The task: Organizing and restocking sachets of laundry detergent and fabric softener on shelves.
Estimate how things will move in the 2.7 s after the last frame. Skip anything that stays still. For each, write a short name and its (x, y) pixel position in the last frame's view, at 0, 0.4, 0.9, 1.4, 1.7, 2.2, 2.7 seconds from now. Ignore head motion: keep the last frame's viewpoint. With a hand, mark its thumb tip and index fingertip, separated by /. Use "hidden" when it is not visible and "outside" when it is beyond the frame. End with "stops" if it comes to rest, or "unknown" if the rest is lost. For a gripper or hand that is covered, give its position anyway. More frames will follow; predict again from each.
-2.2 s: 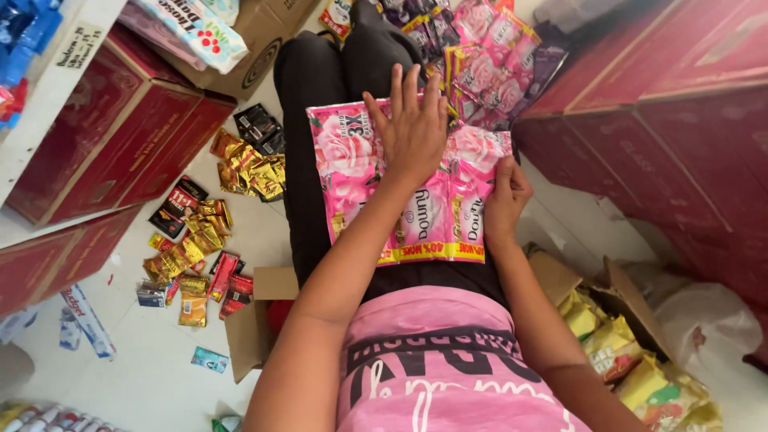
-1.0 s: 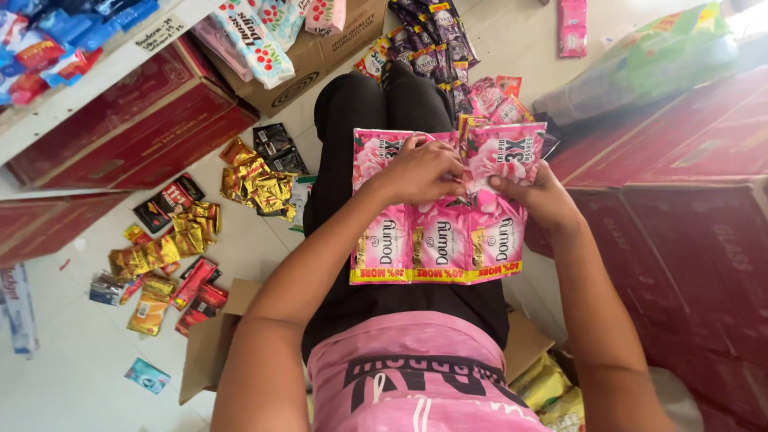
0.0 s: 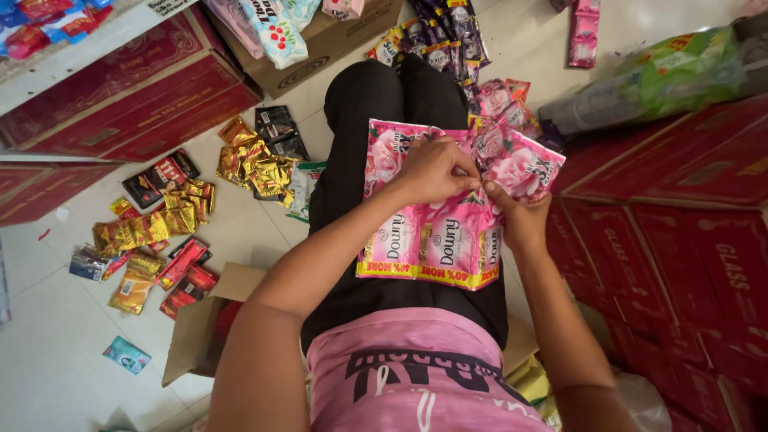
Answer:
strip of pink Downy sachets: (426, 209) (422, 207) (423, 199) (413, 195) (418, 192) stops
single pink Downy sachet: (510, 198) (500, 208) (495, 214) (481, 235) (484, 232) (500, 230) (498, 230)
left hand: (475, 192)/(469, 186) (473, 189)/(469, 182) (477, 170)/(484, 148) (476, 168)/(486, 146) (476, 164)/(485, 140) (482, 200)/(480, 159) (484, 201)/(482, 159)
right hand: (483, 187)/(496, 172) (504, 182)/(500, 176) (517, 189)/(498, 194) (518, 210)/(499, 219) (530, 216)/(505, 220) (525, 222)/(520, 224) (526, 229)/(505, 238)

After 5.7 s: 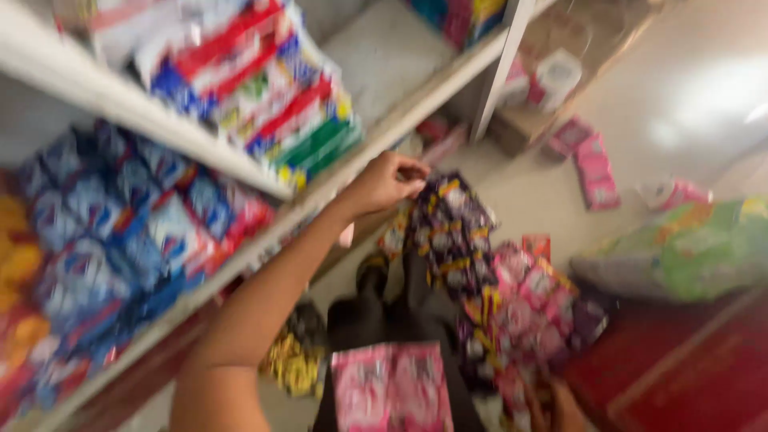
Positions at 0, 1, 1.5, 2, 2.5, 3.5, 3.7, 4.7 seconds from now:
strip of pink Downy sachets: (390, 389) outside outside outside outside outside outside outside
left hand: (421, 178)/(424, 164) outside/(280, 427) outside outside/(267, 431) (446, 404)/(449, 384) (448, 430)/(443, 421) (450, 418)/(442, 409) (455, 408)/(442, 397)

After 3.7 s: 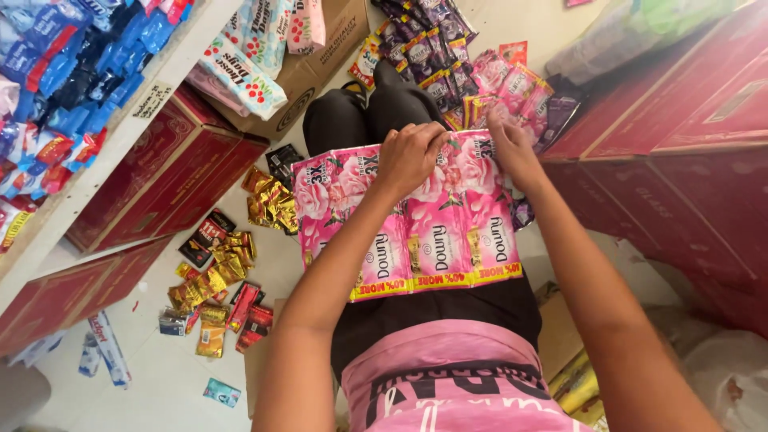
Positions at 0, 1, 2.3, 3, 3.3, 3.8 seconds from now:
strip of pink Downy sachets: (406, 216) (400, 215) (391, 211) (392, 211) (390, 212) (378, 203)
single pink Downy sachet: (487, 209) (485, 215) (500, 223) (505, 220) (511, 225) (621, 243)
left hand: (450, 134)/(442, 135) (453, 128)/(441, 128) (450, 137)/(444, 110) (473, 177)/(455, 141) (476, 177)/(457, 143) (490, 180)/(478, 149)
right hand: (493, 113)/(488, 121) (509, 166)/(485, 181) (545, 190)/(511, 194) (528, 213)/(515, 218) (539, 216)/(525, 219) (634, 215)/(625, 217)

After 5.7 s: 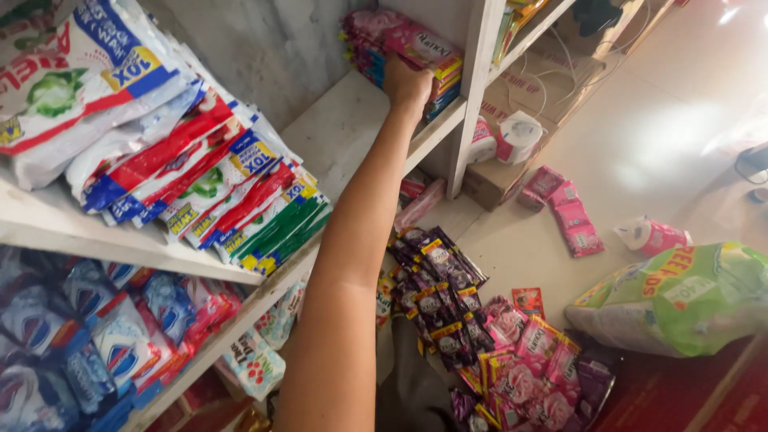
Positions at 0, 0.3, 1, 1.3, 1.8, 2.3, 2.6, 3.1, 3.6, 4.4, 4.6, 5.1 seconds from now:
left hand: (433, 62)/(417, 50) (411, 210)/(398, 188) outside outside outside outside outside outside outside outside stops

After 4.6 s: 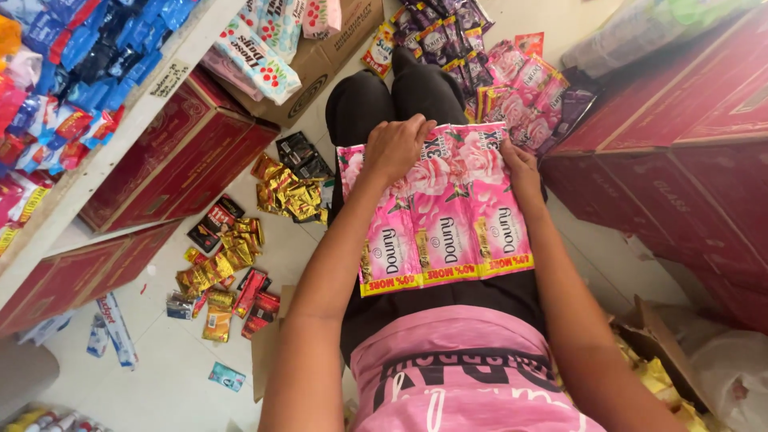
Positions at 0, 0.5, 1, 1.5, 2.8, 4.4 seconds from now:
strip of pink Downy sachets: (436, 209) (436, 209) (432, 211) (440, 204) (420, 211) (376, 202)
single pink Downy sachet: (494, 200) (496, 202) (493, 201) (497, 198) (511, 201) outside
left hand: (433, 122)/(417, 134) (436, 123)/(417, 134) (438, 125)/(419, 136) (438, 126)/(421, 135) (440, 122)/(422, 134) outside
right hand: (505, 143)/(491, 151) (527, 153)/(502, 164) (520, 177)/(500, 186) (516, 150)/(490, 159) (536, 182)/(530, 197) (515, 212)/(517, 210)

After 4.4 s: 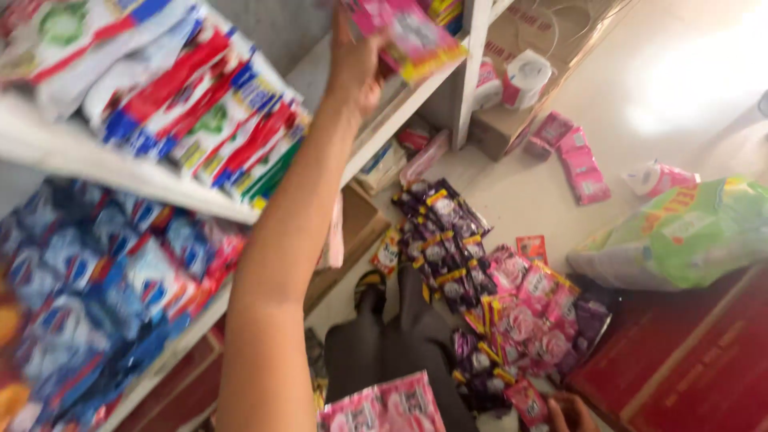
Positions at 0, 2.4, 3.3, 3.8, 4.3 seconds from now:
strip of pink Downy sachets: (382, 408) (382, 408) outside outside outside
left hand: (389, 29)/(368, 2) (440, 101)/(420, 100) (366, 417)/(365, 403) outside/(371, 430) (378, 409)/(370, 401)

